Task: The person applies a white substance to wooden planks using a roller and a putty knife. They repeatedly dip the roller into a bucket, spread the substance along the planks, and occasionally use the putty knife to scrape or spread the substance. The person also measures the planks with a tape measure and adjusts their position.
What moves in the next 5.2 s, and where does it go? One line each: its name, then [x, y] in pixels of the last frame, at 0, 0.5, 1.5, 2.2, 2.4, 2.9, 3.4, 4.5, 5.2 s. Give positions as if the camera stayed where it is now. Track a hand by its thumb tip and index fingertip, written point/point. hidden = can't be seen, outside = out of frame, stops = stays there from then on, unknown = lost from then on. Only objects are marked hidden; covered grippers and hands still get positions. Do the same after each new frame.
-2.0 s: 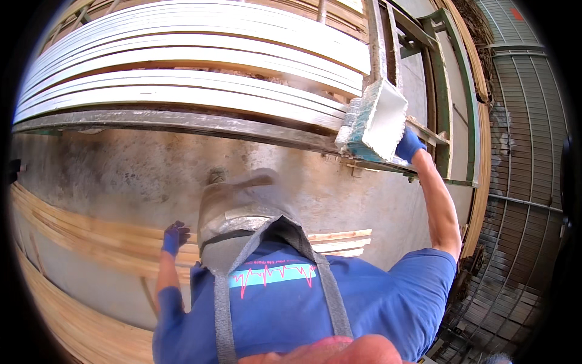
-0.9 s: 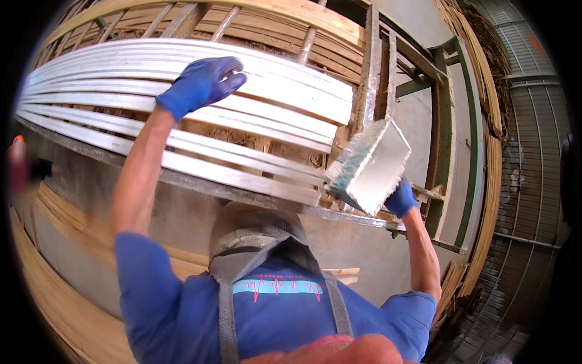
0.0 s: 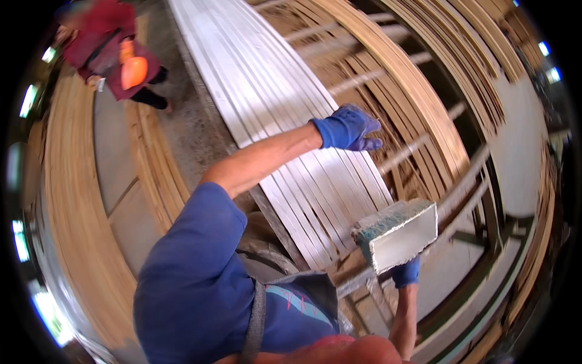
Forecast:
glue roller applicator with white hopper: [398, 237] [344, 135] outside outside outside outside outside outside outside
left hand: [371, 138]/[369, 121] [160, 93]/[164, 86] [130, 129]/[131, 131] [121, 72]/[123, 73] [122, 73]/[124, 75] [122, 72]/[123, 73] [124, 38]/[126, 38] [127, 17]/[128, 17] [128, 1]/[130, 2]
right hand: [387, 243]/[390, 234] [362, 173]/[362, 166] outside outside outside outside outside outside outside

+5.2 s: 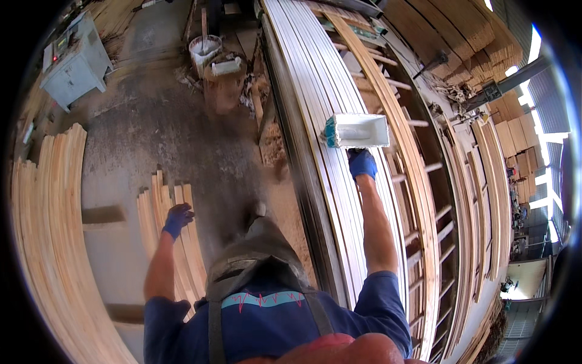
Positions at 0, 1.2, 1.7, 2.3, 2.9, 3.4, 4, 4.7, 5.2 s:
glue roller applicator with white hopper: [356, 131] [244, 26] [231, 56] [224, 57] [225, 60] [224, 51] [224, 51] [224, 51] hidden
bunch of glue-coated wooden planks: hidden hidden hidden hidden hidden hidden [337, 67] [337, 67] [318, 59]
left hand: [186, 205]/[190, 208] [167, 85]/[172, 88] [159, 157]/[162, 160] [146, 129]/[149, 132] [145, 120]/[147, 126] [140, 126]/[144, 133] [188, 92]/[190, 97] [291, 0]/[290, 0] [305, 7]/[296, 4]
right hand: [349, 148]/[352, 150] [245, 41]/[248, 44] [235, 70]/[238, 73] [228, 70]/[231, 75] [227, 74]/[231, 76] [219, 72]/[224, 76] [355, 77]/[359, 77] [394, 113]/[394, 115] [373, 96]/[374, 99]

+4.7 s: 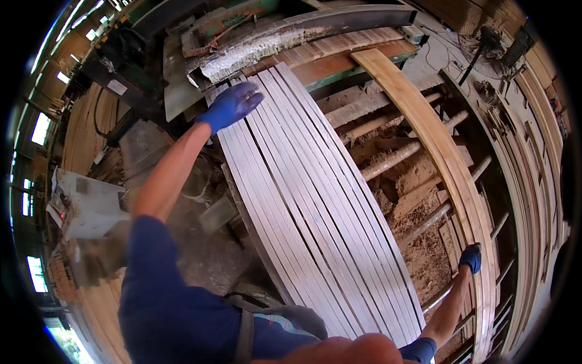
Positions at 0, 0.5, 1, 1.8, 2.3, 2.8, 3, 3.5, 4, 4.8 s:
bunch of glue-coated wooden planks: [359, 200] [354, 214] [375, 243] [444, 265] [462, 266] [462, 241] [467, 230] [461, 217] [433, 219] [471, 190]
left hand: [253, 99]/[251, 92] [289, 67]/[272, 62] [298, 55]/[294, 54] [305, 53]/[312, 48] [327, 75]/[335, 67] [314, 74]/[324, 66] [331, 80]/[338, 69] [324, 97]/[328, 83] [289, 109]/[292, 95] [241, 116]/[238, 97]
right hand: [468, 245]/[468, 245] [441, 281]/[442, 280] [432, 285]/[435, 281] [415, 245]/[411, 251] [434, 240]/[428, 238] [449, 225]/[448, 220] [456, 221]/[456, 216] [457, 229]/[455, 226] [421, 256]/[413, 254] [467, 215]/[462, 216]

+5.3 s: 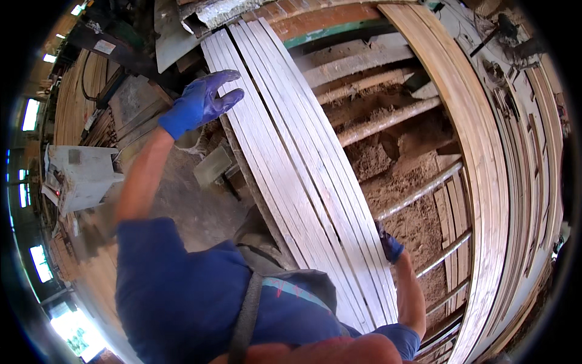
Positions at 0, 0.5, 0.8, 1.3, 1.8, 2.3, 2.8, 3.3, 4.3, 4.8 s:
bunch of glue-coated wooden planks: [341, 187] [385, 168] [416, 170] [408, 202] [439, 235] [465, 209] [431, 200] [396, 213] [407, 199] [403, 133]
left hand: [239, 94]/[236, 79] [271, 106]/[267, 82] [297, 112]/[299, 86] [288, 102]/[294, 80] [279, 101]/[285, 80] [285, 99]/[292, 74] [271, 106]/[272, 81] [237, 115]/[236, 95] [230, 114]/[228, 96] [314, 30]/[303, 14]
right hand: [379, 226]/[368, 234] [432, 217]/[427, 214] [439, 240]/[436, 229] [386, 254]/[389, 249] [420, 250]/[418, 242] [452, 229]/[452, 220] [438, 239]/[439, 230] [411, 262]/[405, 254] [413, 265]/[409, 265] [405, 261]/[402, 257]

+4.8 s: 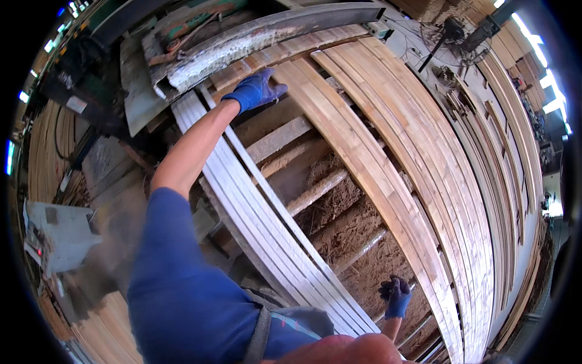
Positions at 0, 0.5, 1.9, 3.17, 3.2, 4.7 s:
bunch of glue-coated wooden planks: [377, 182] [358, 165] hidden hidden hidden hidden
bunch of glue-coated wooden planks: [282, 235] [282, 235] [326, 245] [330, 228] [330, 222] [352, 254]
left hand: [283, 88]/[270, 71] [295, 70]/[279, 62] [189, 141]/[195, 128] [249, 131]/[242, 134] [250, 128]/[242, 131] [257, 143]/[257, 145]
right hand: [397, 279]/[393, 277] [393, 269]/[394, 265] [383, 304]/[360, 306] [370, 259]/[390, 235] [366, 257]/[386, 232] [407, 257]/[421, 239]

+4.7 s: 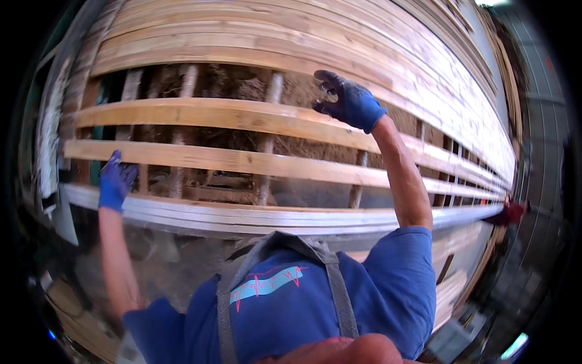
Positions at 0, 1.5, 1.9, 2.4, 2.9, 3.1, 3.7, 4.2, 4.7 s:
bunch of glue-coated wooden planks: [291, 141] [190, 134] [181, 168] [181, 168] [181, 168] [181, 168] hidden hidden hidden
bunch of glue-coated wooden planks: [282, 219] [282, 219] [282, 219] [199, 184] [221, 147] [226, 136] [241, 127] [241, 113] [244, 117]
left hand: [115, 154]/[121, 152] [151, 105]/[157, 115] [172, 238]/[181, 242] [218, 216]/[228, 212] [233, 167]/[234, 173] [235, 160]/[236, 166] [207, 196]/[214, 195] [199, 206]/[205, 201] [193, 260]/[199, 251]
right hand: [317, 109]/[320, 78] [336, 134]/[342, 128] [323, 181]/[329, 193] [358, 185]/[356, 186] [335, 196]/[323, 194] [336, 162]/[328, 152] [331, 172]/[340, 165] [348, 163]/[336, 163] [337, 163]/[320, 168]

